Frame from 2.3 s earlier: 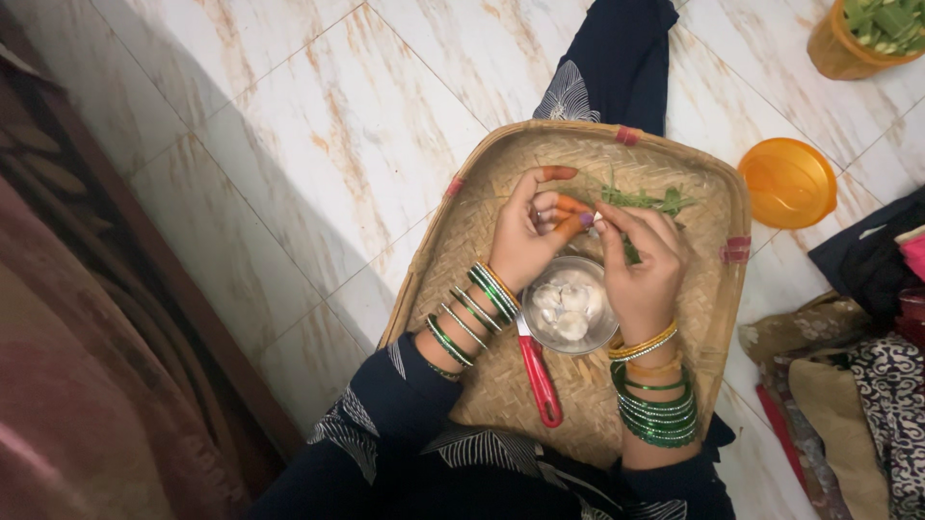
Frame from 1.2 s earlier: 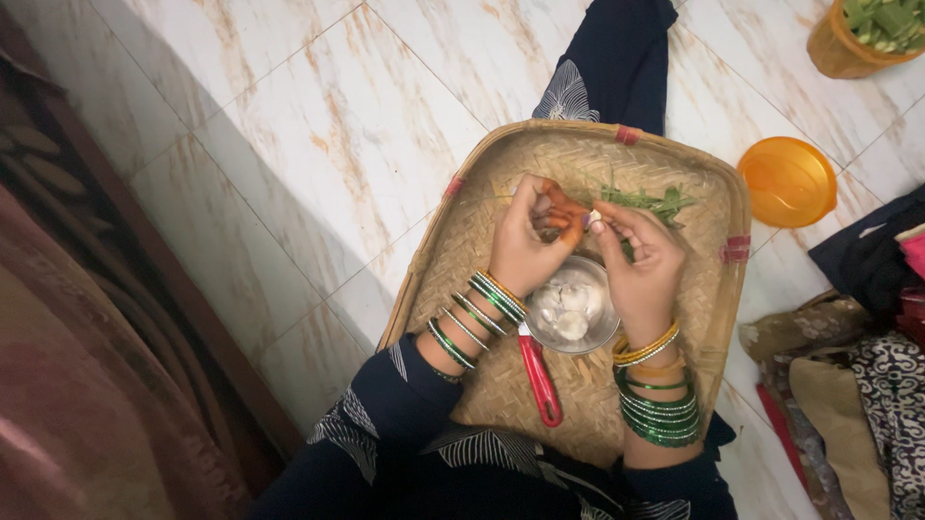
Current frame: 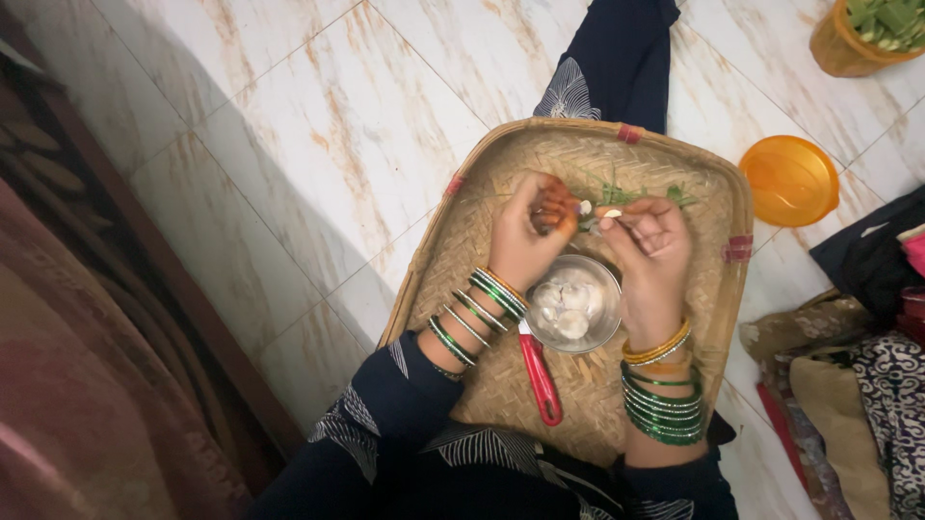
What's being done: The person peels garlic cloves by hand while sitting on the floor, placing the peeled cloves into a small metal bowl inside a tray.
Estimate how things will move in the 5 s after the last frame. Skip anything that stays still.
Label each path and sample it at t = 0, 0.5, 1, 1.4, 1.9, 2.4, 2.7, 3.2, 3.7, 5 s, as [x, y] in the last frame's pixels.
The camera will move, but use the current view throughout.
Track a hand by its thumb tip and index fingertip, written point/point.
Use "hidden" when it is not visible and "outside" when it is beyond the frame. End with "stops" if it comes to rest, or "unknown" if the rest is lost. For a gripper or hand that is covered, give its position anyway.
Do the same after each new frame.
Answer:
small garlic clove: [613, 214] [599, 220] [597, 224] [595, 225] [596, 221] [586, 214] [586, 214] [586, 214] [586, 214] hidden
white garlic bulb: hidden hidden hidden hidden hidden hidden hidden hidden [536, 242] [604, 217]
left hand: [572, 213]/[558, 189] [586, 220]/[584, 209] [587, 226]/[587, 213] [585, 233]/[580, 216] [586, 229]/[585, 214] [571, 219]/[569, 209] [549, 207]/[551, 186] [530, 266]/[545, 251] [531, 261]/[536, 235] [576, 233]/[590, 196]
right hand: [606, 222]/[627, 211] [603, 223]/[607, 205] [607, 227]/[604, 212] [605, 230]/[602, 213] [603, 226]/[601, 213] [644, 223]/[651, 209] [647, 265]/[647, 254] [632, 277]/[633, 271] [519, 353]/[515, 345] [601, 239]/[615, 203]

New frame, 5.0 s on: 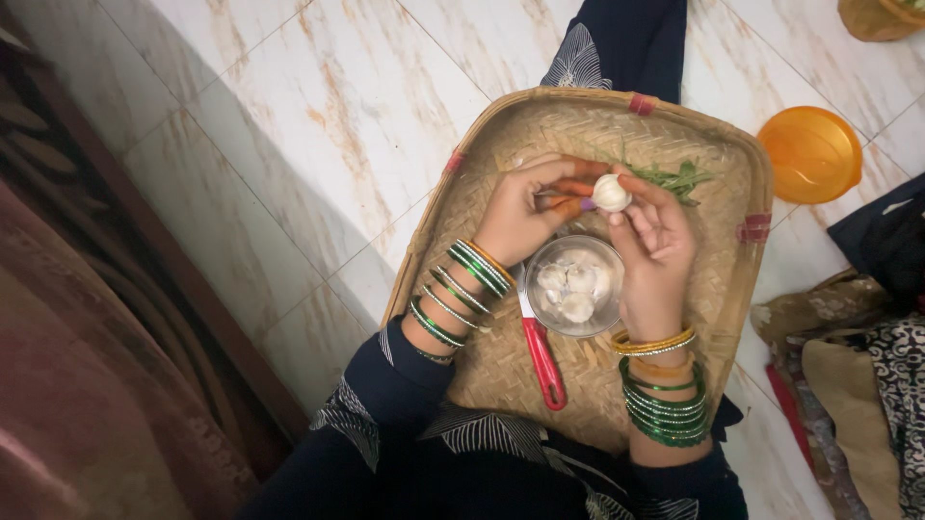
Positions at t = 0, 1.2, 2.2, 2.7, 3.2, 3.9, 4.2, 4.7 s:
white garlic bulb: [611, 192] [602, 201] [600, 209] [600, 208] [608, 209] hidden hidden hidden
left hand: [582, 209]/[597, 170] [597, 225]/[592, 189] [586, 217]/[590, 204] [593, 211]/[589, 198] [581, 194]/[590, 184] [586, 198]/[593, 182] [589, 201]/[593, 184] [595, 211]/[601, 190]
right hand: [609, 215]/[624, 176] [606, 211]/[613, 184] [606, 213]/[607, 191] [603, 214]/[607, 190] [616, 208]/[613, 188] [596, 213]/[600, 205] [599, 214]/[605, 213] [613, 219]/[618, 217]

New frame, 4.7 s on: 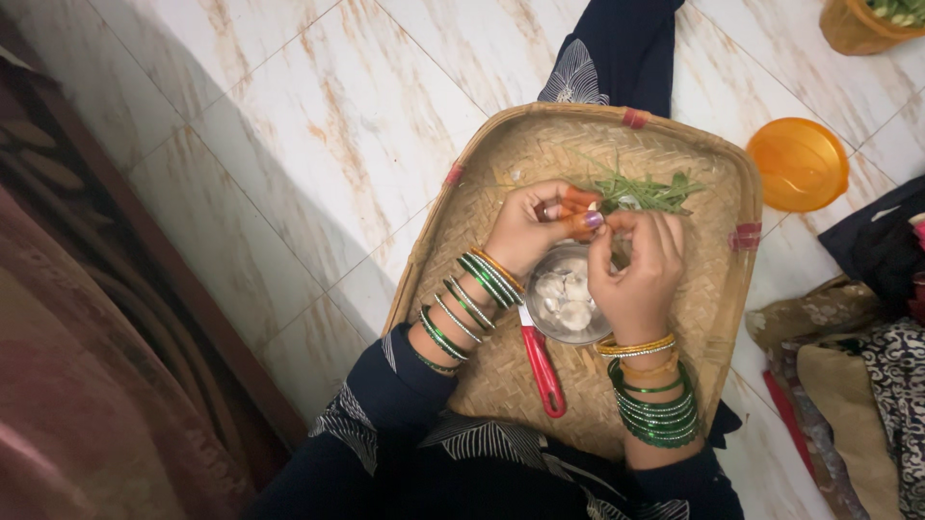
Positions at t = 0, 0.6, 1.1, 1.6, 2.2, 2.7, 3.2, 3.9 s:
right hand: [607, 229]/[612, 226] [608, 229]/[610, 225] [620, 225]/[625, 223] [639, 210]/[649, 202] [613, 218]/[615, 216] [599, 220]/[603, 205] [596, 222]/[606, 202] [593, 225]/[601, 203]

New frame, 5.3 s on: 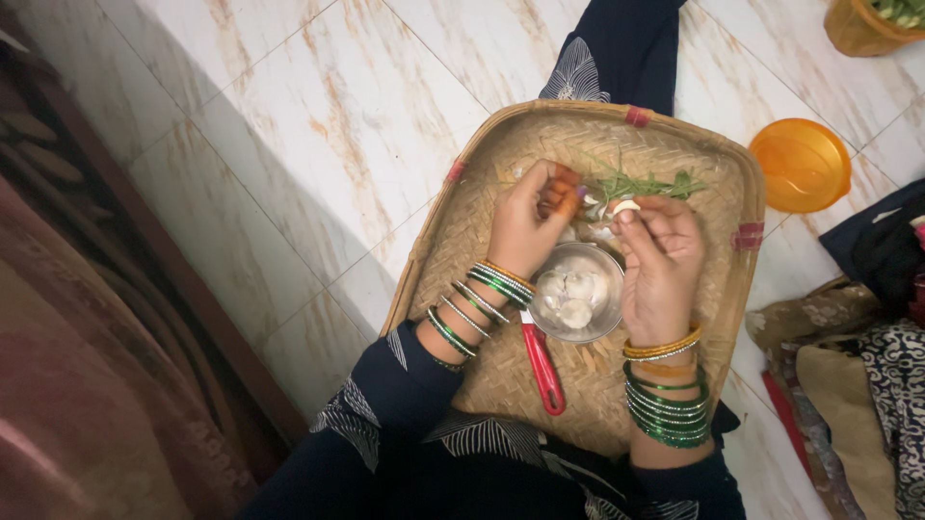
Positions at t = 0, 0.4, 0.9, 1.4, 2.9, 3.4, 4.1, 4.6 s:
small garlic clove: [626, 207] [611, 211] [606, 213] [603, 214] [612, 216] [613, 208] [602, 210] [598, 212]
left hand: [580, 196]/[572, 181] [591, 208]/[592, 196] [596, 223]/[596, 211] [597, 231]/[591, 214] [591, 223]/[598, 213] [596, 227]/[596, 211] [592, 210]/[587, 199] [583, 204]/[583, 196]
right hand: [627, 215]/[645, 197] [610, 218]/[627, 204] [617, 218]/[617, 208] [615, 220]/[615, 210] [619, 214]/[628, 202] [615, 213]/[619, 197] [600, 221]/[609, 199] [606, 218]/[611, 205]

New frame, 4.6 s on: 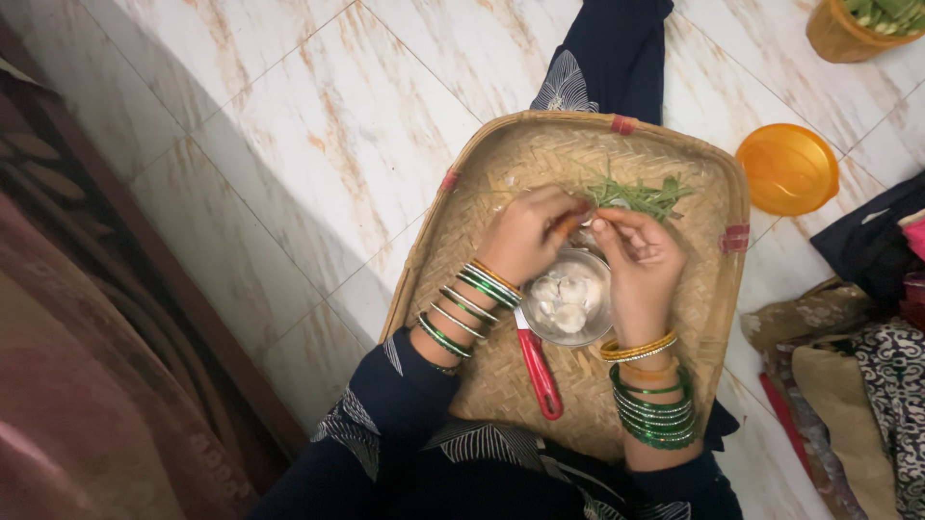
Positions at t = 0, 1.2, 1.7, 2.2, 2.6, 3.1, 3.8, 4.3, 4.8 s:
left hand: [574, 213]/[574, 205] [580, 227]/[585, 217] [576, 227]/[580, 210] [580, 215]/[586, 200] [579, 217]/[587, 191] [578, 223]/[577, 196] [583, 225]/[564, 198] [583, 217]/[564, 184] [580, 218]/[565, 185]

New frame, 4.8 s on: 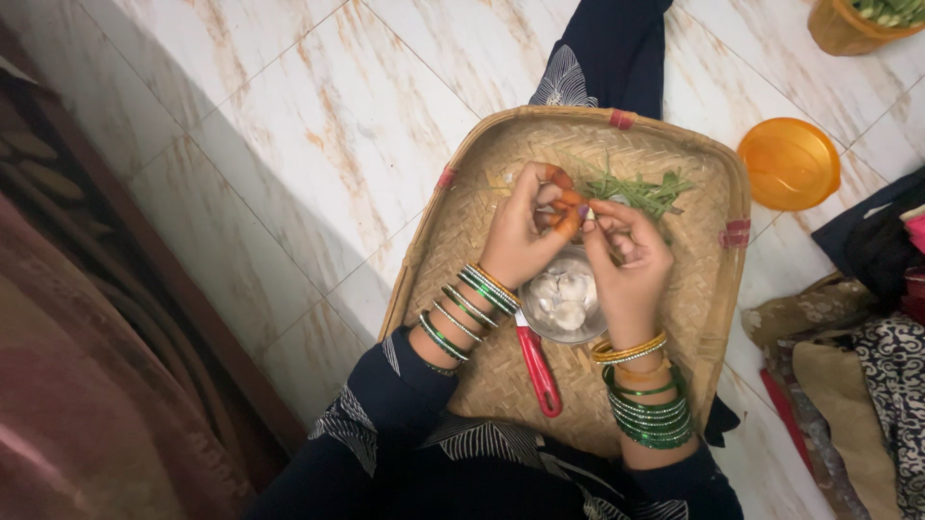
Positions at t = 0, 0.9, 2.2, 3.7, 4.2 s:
left hand: [579, 215]/[565, 182] [577, 207]/[560, 183] [588, 227]/[577, 197] [579, 217]/[566, 176] [580, 215]/[562, 180]
right hand: [588, 228]/[595, 205] [586, 226]/[595, 204] [606, 219]/[606, 198] [601, 224]/[597, 205] [601, 225]/[596, 205]

